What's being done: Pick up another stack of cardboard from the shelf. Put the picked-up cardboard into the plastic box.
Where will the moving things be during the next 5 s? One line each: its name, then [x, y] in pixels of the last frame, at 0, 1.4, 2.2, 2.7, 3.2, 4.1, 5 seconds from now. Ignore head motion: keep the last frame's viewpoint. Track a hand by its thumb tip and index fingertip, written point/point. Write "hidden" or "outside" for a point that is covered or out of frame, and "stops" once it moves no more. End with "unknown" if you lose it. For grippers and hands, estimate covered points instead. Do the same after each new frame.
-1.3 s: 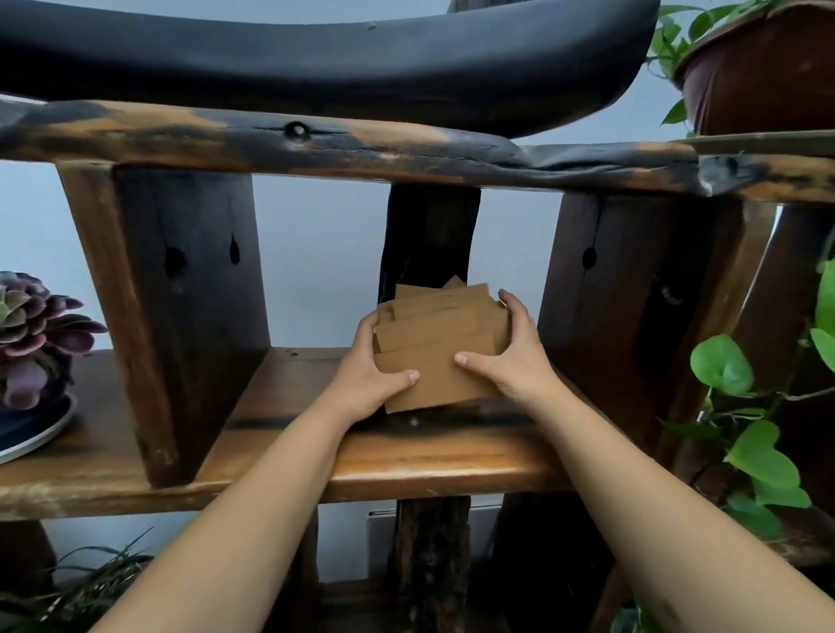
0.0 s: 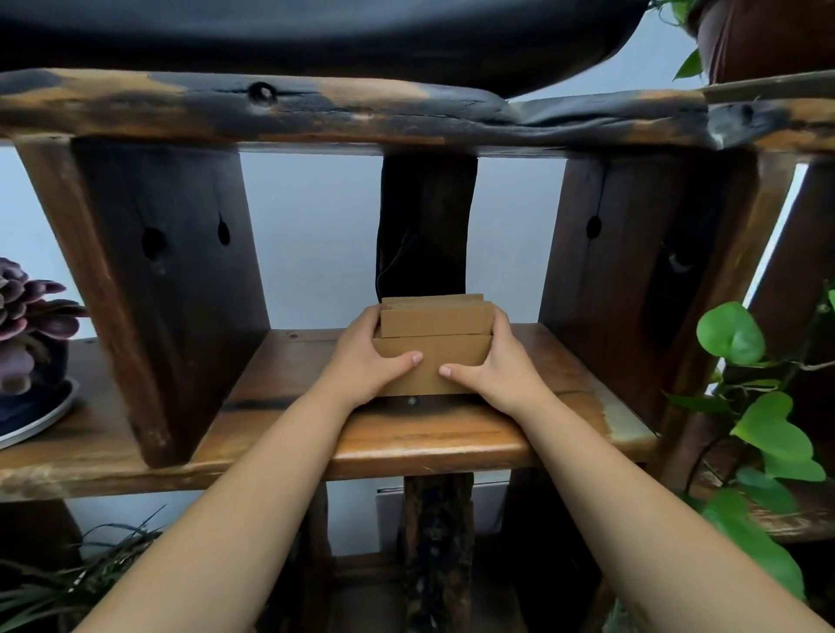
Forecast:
stack of brown cardboard: [434, 347] [432, 412] outside hidden hidden hidden hidden
left hand: [424, 353]/[403, 312] [393, 422]/[379, 389] outside unknown
right hand: [439, 365]/[474, 307] [461, 424]/[479, 381] outside unknown

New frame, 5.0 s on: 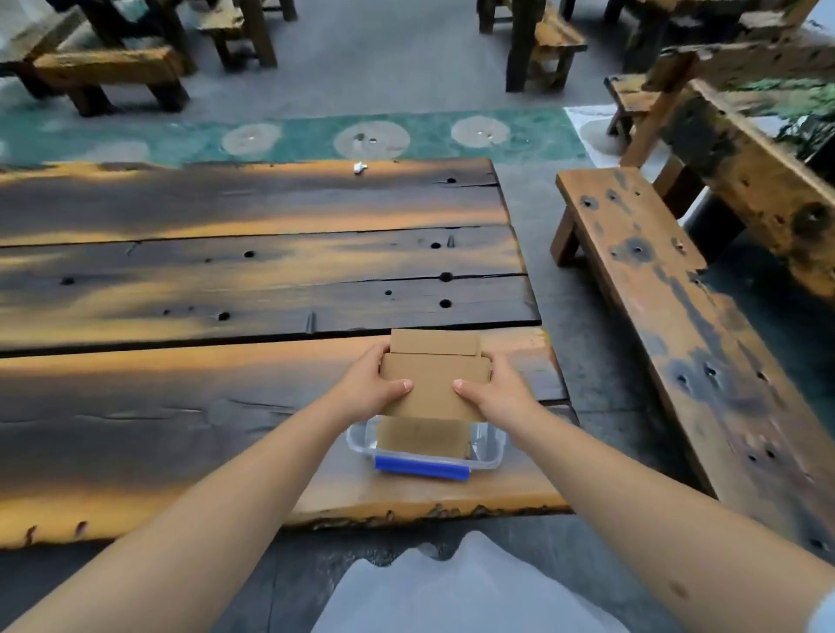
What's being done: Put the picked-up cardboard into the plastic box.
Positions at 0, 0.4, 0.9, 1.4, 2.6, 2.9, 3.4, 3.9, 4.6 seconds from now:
stack of brown cardboard: [434, 376] [425, 407] [425, 419] [428, 417] [428, 425] [428, 425] [428, 425] [430, 423] [430, 413]
clear plastic box with blue latches: [427, 433] [427, 433] [427, 433] [427, 433] [427, 433] [427, 433] [427, 433] [427, 433] [428, 413]
left hand: [412, 382]/[401, 347] [406, 411]/[394, 386] [409, 424]/[390, 403] [419, 422]/[414, 401] [414, 436]/[400, 425] [415, 432]/[404, 429] [408, 398]/[410, 413] [415, 401]/[400, 407] [383, 450]/[366, 388]
right hand: [453, 381]/[473, 359] [439, 412]/[457, 394] [438, 423]/[455, 409] [430, 413]/[450, 411] [427, 404]/[438, 413] [427, 396]/[442, 414] [455, 383]/[443, 414] [447, 385]/[447, 416] [471, 455]/[498, 389]

